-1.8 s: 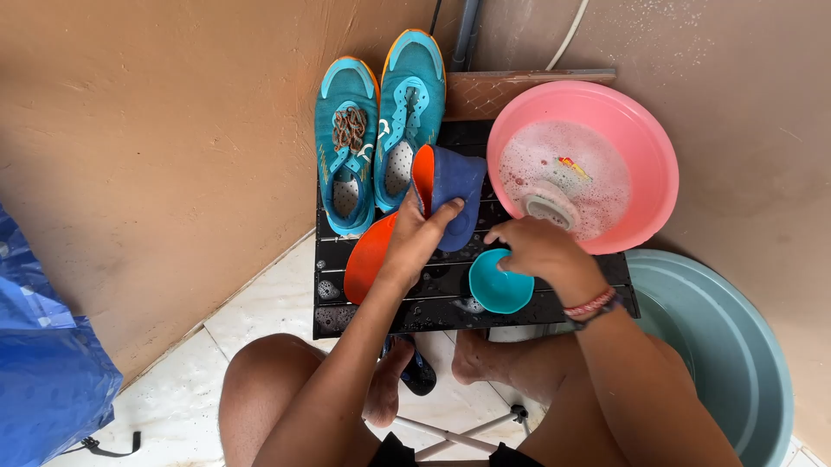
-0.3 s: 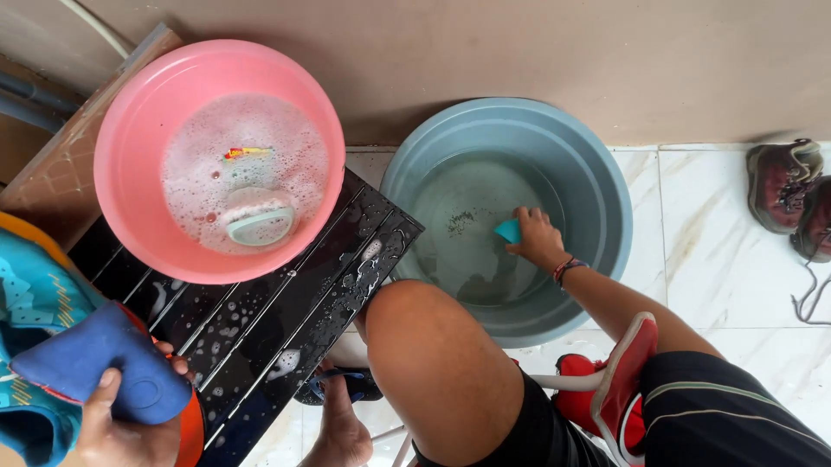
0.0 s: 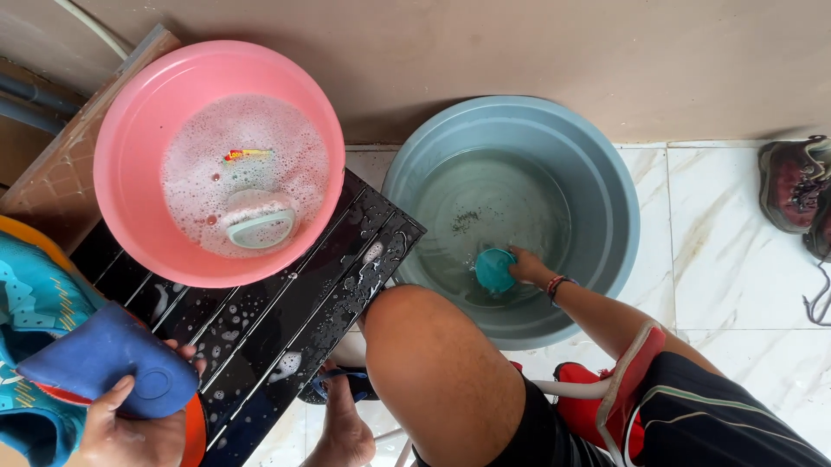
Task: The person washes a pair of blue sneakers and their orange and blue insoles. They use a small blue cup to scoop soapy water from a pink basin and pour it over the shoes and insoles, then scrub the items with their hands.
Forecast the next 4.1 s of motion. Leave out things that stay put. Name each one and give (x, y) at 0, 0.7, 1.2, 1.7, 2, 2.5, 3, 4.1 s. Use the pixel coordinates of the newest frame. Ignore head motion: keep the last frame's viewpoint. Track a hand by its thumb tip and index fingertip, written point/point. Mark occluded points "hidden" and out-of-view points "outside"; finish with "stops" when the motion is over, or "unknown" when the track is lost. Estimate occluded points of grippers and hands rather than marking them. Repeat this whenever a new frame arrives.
small teal plastic cup: (495, 270) (474, 214) (209, 270) (31, 353) (53, 359) (46, 372) (23, 350) (42, 355)
orange and blue insole: (110, 363) (129, 366) (130, 372) (72, 395) (80, 398) (88, 389) (110, 390) (88, 372)
left hand: (125, 379)/(143, 337) (118, 372)/(163, 341) (68, 387)/(152, 343) (4, 419)/(79, 375) (3, 423)/(79, 371) (9, 422)/(89, 370) (96, 388)/(124, 367) (117, 373)/(106, 360)
right hand: (512, 266)/(507, 245) (494, 209)/(470, 189) (221, 263)/(206, 245) (23, 352)/(15, 306) (48, 358)/(41, 318) (43, 373)/(29, 327) (12, 359)/(33, 305) (41, 354)/(38, 313)

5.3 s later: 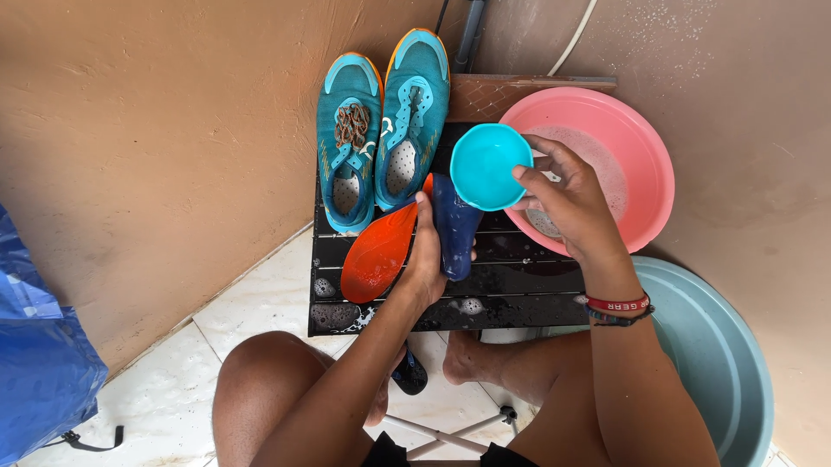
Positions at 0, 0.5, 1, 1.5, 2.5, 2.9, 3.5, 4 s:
small teal plastic cup: (491, 166) (486, 151) (483, 158) (481, 161) (487, 170) (487, 175) (511, 166) (637, 142)
orange and blue insole: (454, 223) (465, 228) (449, 213) (438, 200) (452, 217) (458, 217) (448, 203) (462, 209)
left hand: (419, 194)/(466, 221) (436, 192)/(472, 216) (465, 211)/(459, 208) (447, 211)/(446, 215) (455, 195)/(473, 215) (463, 203)/(474, 204) (480, 206)/(451, 206) (468, 221)/(467, 222)
right hand: (515, 170)/(523, 136) (505, 159)/(526, 129) (515, 155)/(519, 138) (513, 165)/(525, 134) (494, 194)/(526, 129) (496, 197)/(524, 132) (505, 196)/(546, 123) (618, 162)/(674, 95)

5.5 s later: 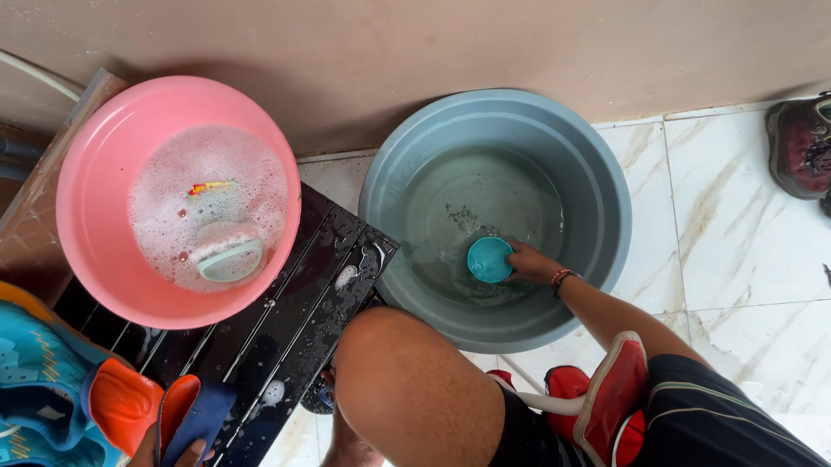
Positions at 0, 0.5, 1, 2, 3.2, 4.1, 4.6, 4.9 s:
small teal plastic cup: (491, 259) (444, 246) (312, 296) (187, 429) (187, 429) (187, 429) (269, 338) (283, 325)
orange and blue insole: (123, 405) (123, 405) (123, 405) (123, 405) (123, 405) (159, 398) (148, 418) (116, 460)
right hand: (506, 261)/(497, 247) (466, 245)/(445, 234) (334, 290)/(316, 277) outside (46, 441)/(54, 404) (92, 421)/(107, 375) (272, 332)/(300, 278) (308, 323)/(292, 289)

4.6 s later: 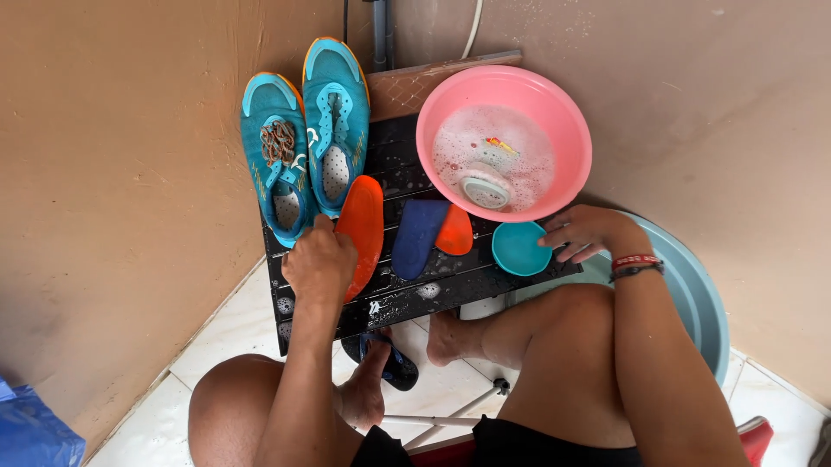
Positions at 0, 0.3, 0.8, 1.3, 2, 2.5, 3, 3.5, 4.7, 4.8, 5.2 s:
small teal plastic cup: (521, 246) (522, 248) (494, 262) (413, 218) (414, 204) (417, 208) (428, 185) (426, 174) (406, 163) (394, 171) (381, 188)
orange and blue insole: (360, 233) (359, 236) (359, 244) (372, 248) (360, 219) (355, 213) (355, 211) (352, 209) (360, 225) (360, 235) (347, 243)
left hand: (336, 239)/(334, 240) (338, 220)/(334, 213) (342, 220)/(339, 206) (353, 218)/(345, 197) (364, 235)/(331, 196) (341, 222)/(327, 195) (354, 213)/(364, 208) (332, 203)/(345, 228) (310, 195)/(342, 218) (317, 199)/(338, 225) (316, 201)/(333, 217)
right hand: (533, 244)/(544, 232) (539, 259)/(524, 236) (516, 261)/(489, 238) (440, 210)/(418, 190) (439, 191)/(421, 179) (443, 196)/(426, 184) (459, 171)/(441, 165) (459, 161)/(442, 153) (436, 165)/(429, 135) (422, 171)/(416, 138) (403, 192)/(402, 154)

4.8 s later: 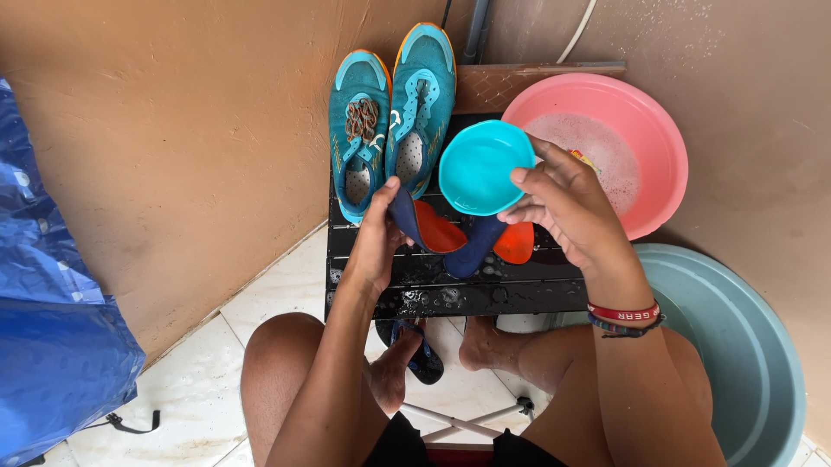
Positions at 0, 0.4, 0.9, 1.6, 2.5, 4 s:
small teal plastic cup: (486, 167) (465, 182) (463, 188) (457, 180) (465, 170) (535, 136)
orange and blue insole: (427, 224) (414, 229) (412, 231) (419, 229) (414, 224) (405, 216)
left hand: (398, 181)/(411, 210) (396, 183)/(408, 201) (389, 189)/(401, 203) (400, 220)/(408, 199) (382, 200)/(390, 188) (393, 185)/(394, 175)
right hand: (512, 173)/(509, 137) (487, 190)/(491, 151) (483, 194)/(487, 156) (479, 193)/(487, 150) (480, 183)/(498, 141) (567, 140)/(578, 114)

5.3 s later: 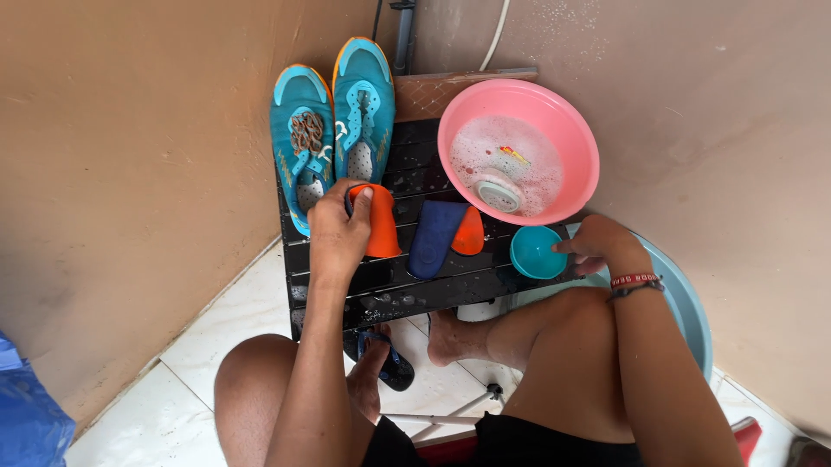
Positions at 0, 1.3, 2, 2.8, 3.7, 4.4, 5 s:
orange and blue insole: (443, 233) (464, 164) (488, 164) (391, 192) (377, 214) (395, 229) (367, 241)
orange and blue insole: (375, 221) (364, 190) (366, 203) (377, 229) (355, 241) (374, 258) (356, 268)
left hand: (362, 189)/(371, 190) (342, 165)/(349, 167) (331, 176)/(340, 171) (323, 194)/(336, 184) (305, 197)/(321, 182) (361, 189)/(341, 149) (305, 183)/(320, 153)
right hand: (559, 252)/(573, 253) (489, 137)/(486, 127) (531, 145)/(534, 107) (466, 208)/(487, 186) (395, 244)/(401, 181) (399, 256)/(412, 247) (385, 260)/(400, 263)

